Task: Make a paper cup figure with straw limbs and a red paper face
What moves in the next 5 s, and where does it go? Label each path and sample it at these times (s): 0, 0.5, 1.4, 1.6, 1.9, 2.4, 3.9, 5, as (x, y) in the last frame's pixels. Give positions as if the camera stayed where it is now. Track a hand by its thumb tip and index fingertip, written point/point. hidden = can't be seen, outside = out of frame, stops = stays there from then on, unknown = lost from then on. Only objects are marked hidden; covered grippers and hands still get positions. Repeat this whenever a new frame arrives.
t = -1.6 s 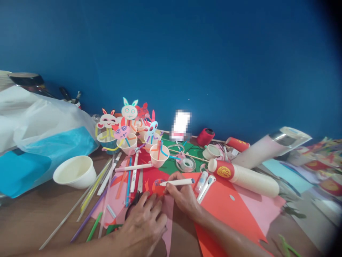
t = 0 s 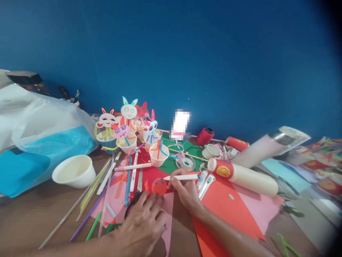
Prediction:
white marker with blue end: (182, 178) (181, 178) (180, 179) (179, 180) (179, 180) (178, 182) (175, 186) (174, 186)
right hand: (171, 176)/(172, 179) (171, 176)/(172, 180) (169, 179)/(170, 183) (168, 181)/(170, 185) (168, 181)/(170, 185) (168, 182)/(169, 186) (166, 188)/(166, 190) (165, 189)/(165, 190)

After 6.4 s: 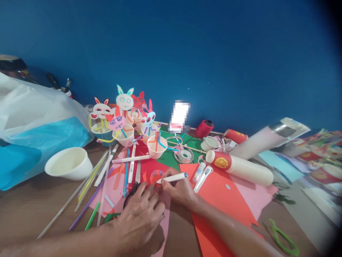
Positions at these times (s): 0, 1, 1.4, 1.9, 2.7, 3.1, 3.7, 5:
white marker with blue end: (173, 178) (174, 177) (176, 175) (177, 173) (180, 169) (181, 171) (176, 176) (174, 177)
right hand: (163, 181)/(164, 182) (165, 180)/(166, 182) (167, 178)/(167, 180) (169, 177)/(169, 178) (171, 170)/(172, 172) (170, 171)/(171, 174) (167, 177)/(168, 178) (166, 178)/(166, 180)

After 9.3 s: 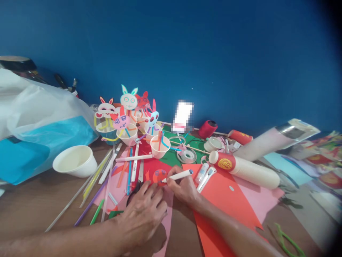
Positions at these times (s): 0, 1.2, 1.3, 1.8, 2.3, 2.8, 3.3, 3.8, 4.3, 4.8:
white marker with blue end: (178, 176) (178, 176) (178, 176) (178, 176) (178, 176) (177, 177) (178, 175) (178, 176) (182, 170) (182, 168)
right hand: (170, 179)/(170, 180) (170, 179)/(170, 180) (170, 179)/(170, 180) (170, 179)/(171, 180) (169, 179)/(169, 180) (169, 180)/(169, 181) (169, 179)/(170, 181) (169, 178)/(170, 180) (172, 172)/(173, 174) (173, 169)/(173, 169)

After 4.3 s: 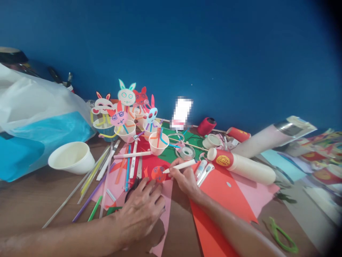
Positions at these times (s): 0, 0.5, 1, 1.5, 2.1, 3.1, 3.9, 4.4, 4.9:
white marker with blue end: (180, 166) (181, 164) (177, 173) (176, 174) (176, 174) (177, 173) (182, 165) (189, 179) (181, 185)
right hand: (170, 169)/(171, 171) (171, 165)/(171, 166) (167, 176)/(170, 178) (167, 176)/(170, 178) (167, 176)/(170, 178) (167, 175)/(170, 177) (172, 163)/(173, 167) (176, 169)/(171, 165) (170, 181)/(169, 180)

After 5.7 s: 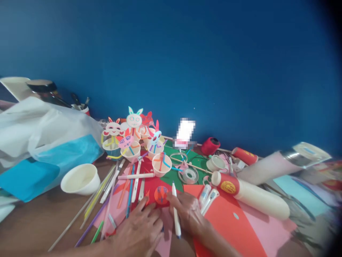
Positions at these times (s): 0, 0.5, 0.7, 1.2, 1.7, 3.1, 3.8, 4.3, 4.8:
white marker with blue end: (176, 211) (172, 212) (174, 211) (178, 206) (181, 197) (183, 195) (173, 214) (174, 212) (174, 209)
left hand: (162, 234)/(158, 228) (165, 232)/(163, 220) (162, 231)/(159, 226) (160, 230)/(159, 227) (161, 230)/(160, 225) (159, 231)/(160, 225) (164, 225)/(159, 221) (161, 238)/(158, 229) (151, 229)/(150, 222)
right hand: (173, 204)/(167, 198) (171, 209)/(163, 198) (172, 207)/(164, 198) (174, 202)/(166, 195) (173, 194)/(170, 193) (174, 190)/(175, 191) (167, 214)/(161, 204) (169, 209)/(164, 199) (167, 206)/(165, 198)

